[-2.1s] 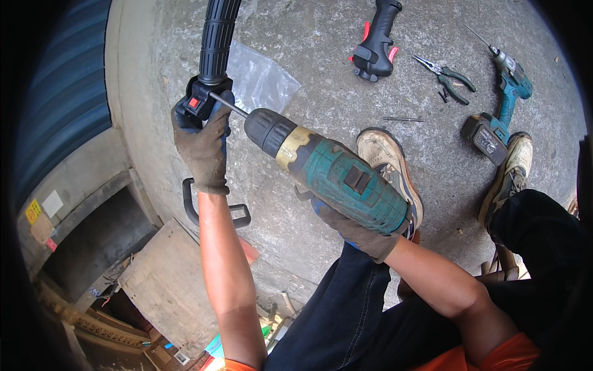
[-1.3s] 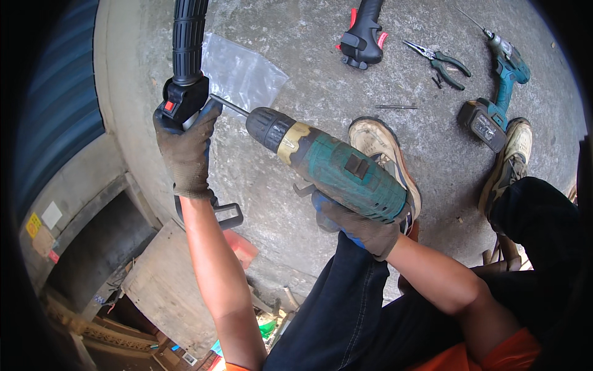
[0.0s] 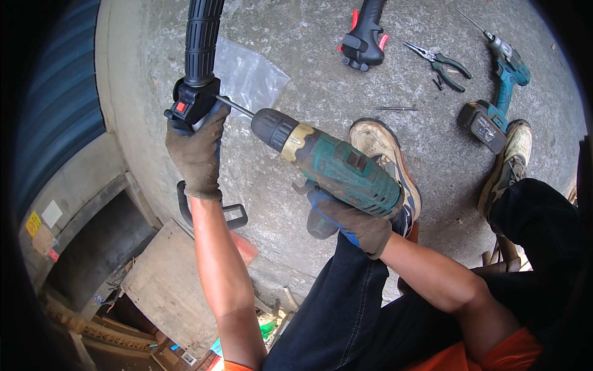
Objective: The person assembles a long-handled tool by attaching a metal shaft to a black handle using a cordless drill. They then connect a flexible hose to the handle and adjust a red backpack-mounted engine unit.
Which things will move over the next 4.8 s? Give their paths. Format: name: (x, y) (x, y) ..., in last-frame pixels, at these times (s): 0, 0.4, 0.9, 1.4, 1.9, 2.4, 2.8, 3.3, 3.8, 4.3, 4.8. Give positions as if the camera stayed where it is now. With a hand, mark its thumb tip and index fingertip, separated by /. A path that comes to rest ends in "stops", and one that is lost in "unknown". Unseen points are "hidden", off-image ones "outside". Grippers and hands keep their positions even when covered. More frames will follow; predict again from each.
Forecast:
trimmer pole with black grip and loop handle: (196, 96) (195, 96) (175, 105) (257, 115) (348, 113) (356, 118) (359, 123) (353, 125) (350, 127) (346, 116) (336, 124)
green cordless drill with black chuck: (338, 169) (339, 168) (407, 133) (511, 70) (495, 49) stops
left hand: (222, 110)/(205, 99) (222, 110)/(205, 99) (193, 120)/(187, 103) (279, 128)/(256, 114) (368, 137)/(326, 118) (375, 130)/(327, 102) (359, 121)/(338, 108) (358, 145)/(339, 120) (361, 148)/(339, 113) (368, 130)/(346, 82) (419, 88)/(408, 60)
right hand: (314, 206)/(309, 182) (313, 205)/(308, 181) (390, 165)/(381, 127) (505, 73)/(496, 68) (408, 98)/(355, 37) (401, 98)/(389, 87) (402, 104)/(393, 95) (404, 108)/(385, 84) (487, 37)/(495, 36) (406, 79)/(394, 81) outside

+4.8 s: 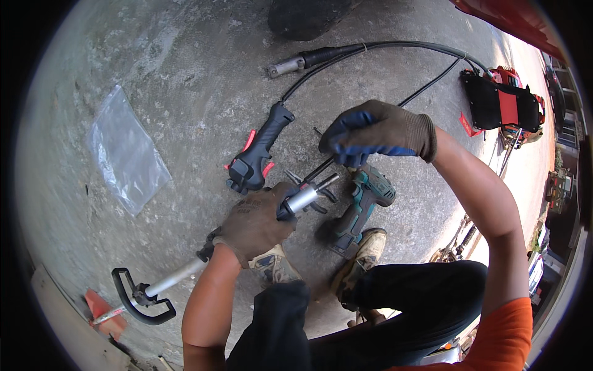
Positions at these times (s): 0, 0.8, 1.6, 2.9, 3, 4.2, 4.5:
trimmer pole with black grip and loop handle: (213, 245) (215, 250) (220, 271) (228, 267) (227, 266) (218, 265) (216, 264)
flexible drive hose with metal coupling: (317, 57) (353, 95) (385, 95) (356, 114) (355, 114) (406, 167) (402, 166)
left hand: (290, 224)/(286, 193) (297, 229)/(288, 202) (306, 251)/(296, 222) (307, 248)/(299, 222) (307, 247)/(299, 222) (302, 247)/(294, 219) (298, 245)/(294, 218)
right hand: (337, 150)/(332, 149) (336, 119)/(317, 94) (353, 127)/(352, 86) (332, 144)/(318, 123) (332, 143)/(318, 123) (392, 192)/(379, 177) (382, 192)/(370, 177)

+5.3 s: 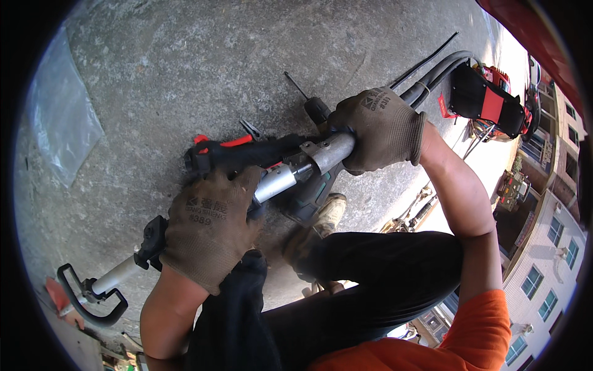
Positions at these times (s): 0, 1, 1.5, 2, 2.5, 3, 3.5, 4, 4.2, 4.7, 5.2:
trimmer pole with black grip and loop handle: (153, 241) (118, 248) (129, 236) (140, 221) (138, 219) (138, 210) (138, 210) (150, 215) (149, 215) (160, 231) (175, 219)
flexible drive hose with metal coupling: (375, 125) (397, 90) (385, 93) (374, 92) (364, 95) (356, 82) (349, 93) (352, 100) (353, 106) (356, 126) (350, 123)
left hand: (254, 213)/(246, 177) (245, 214)/(235, 155) (252, 193)/(241, 147) (249, 180)/(240, 139) (244, 176)/(239, 135) (237, 167)/(234, 128) (242, 165)/(238, 122) (248, 176)/(244, 138) (249, 179)/(241, 141) (253, 196)/(247, 159) (76, 254)/(45, 231)
right hand: (348, 154)/(334, 134) (371, 130)/(353, 95) (364, 128)/(345, 94) (347, 126)/(336, 98) (336, 126)/(325, 98) (328, 111)/(303, 74) (319, 118)/(306, 91) (333, 152)/(315, 119) (317, 144)/(310, 102) (320, 167)/(309, 129) (320, 158)/(312, 125)

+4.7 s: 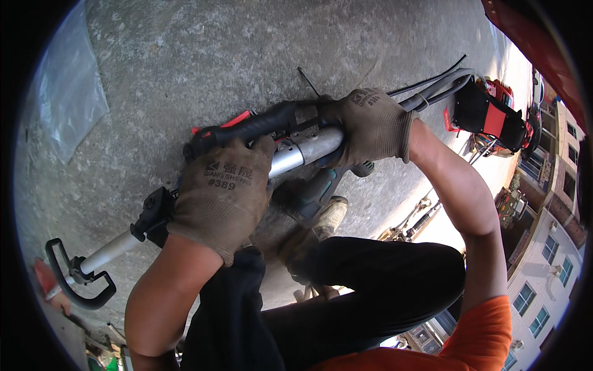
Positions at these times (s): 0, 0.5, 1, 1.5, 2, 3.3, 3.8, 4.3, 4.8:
trimmer pole with black grip and loop handle: (156, 215) (172, 207) (171, 212) (174, 217) (165, 212) (161, 220) (147, 225) (137, 218) (181, 205)
flexible drive hose with metal coupling: (366, 125) (360, 122) (363, 134) (366, 126) (358, 120) (363, 136) (355, 129) (348, 112) (343, 104)
left hand: (257, 187)/(254, 149) (65, 230)/(36, 202) (55, 267)/(66, 260) (65, 286)/(69, 280) (62, 280)/(64, 276) (56, 278)/(53, 278) (61, 273)/(58, 272) (68, 276)/(60, 271) (261, 244)/(209, 143)
right hand: (328, 164)/(319, 126) (327, 155)/(321, 121) (322, 168)/(326, 133) (329, 156)/(322, 120) (339, 164)/(320, 131) (330, 164)/(324, 137) (334, 162)/(321, 134) (338, 141)/(320, 126) (332, 140)/(323, 117)

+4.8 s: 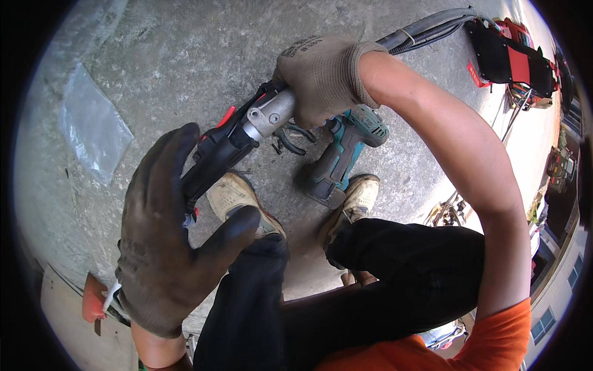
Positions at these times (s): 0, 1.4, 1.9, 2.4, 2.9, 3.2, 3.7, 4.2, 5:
trimmer pole with black grip and loop handle: (190, 197) (188, 229) (187, 230) (184, 228) (184, 224) (183, 222) (185, 221) (187, 217) (190, 215)
flexible drive hose with metal coupling: (320, 76) (317, 89) (322, 87) (333, 75) (330, 72) stops
small black screw: (280, 145) (280, 145) (280, 145) (286, 141) (298, 136) (309, 131) (275, 125) hidden hidden
left hand: (237, 217)/(181, 142) (272, 152)/(245, 142) (272, 148)/(239, 139) (268, 143)/(240, 133) (265, 144)/(235, 129) (264, 145)/(237, 134) (267, 147)/(243, 132) stops
right hand: (316, 114)/(307, 94) (321, 111)/(307, 98) (304, 105)/(287, 77) (292, 152)/(281, 143) (289, 162)/(286, 149) (328, 147)/(315, 115) (305, 138)/(282, 113) (307, 137)/(273, 115) (299, 138)/(296, 114)

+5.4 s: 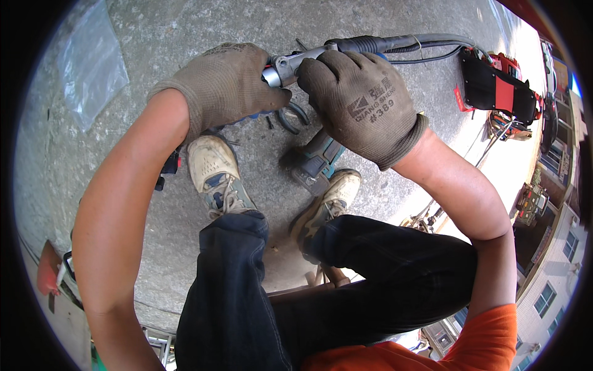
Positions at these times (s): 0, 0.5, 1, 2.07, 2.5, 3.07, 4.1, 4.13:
trimmer pole with black grip and loop handle: (170, 164) (171, 164) (170, 162) (170, 146) (169, 151) (175, 155) (178, 108) (177, 108)
blue impact driver with large battery: hidden hidden hidden (365, 159) (410, 194) (402, 193) (423, 173) (422, 172)
flexible drive hose with metal coupling: (350, 45) (351, 46) (346, 49) (334, 45) (338, 47) (341, 51) (348, 58) (346, 58)
left hand: (280, 101)/(256, 85) (281, 103)/(256, 87) (273, 103)/(251, 90) (270, 93)/(242, 85) (275, 95)/(247, 85) (273, 102)/(250, 89) (284, 109)/(258, 94) (282, 108)/(259, 94)
right hand: (316, 92)/(307, 74) (303, 88)/(316, 77) (314, 88)/(332, 83) (348, 156)/(350, 155) (411, 184)/(412, 165) (374, 201)/(382, 175) (397, 205)/(423, 151) (396, 206)/(420, 152)

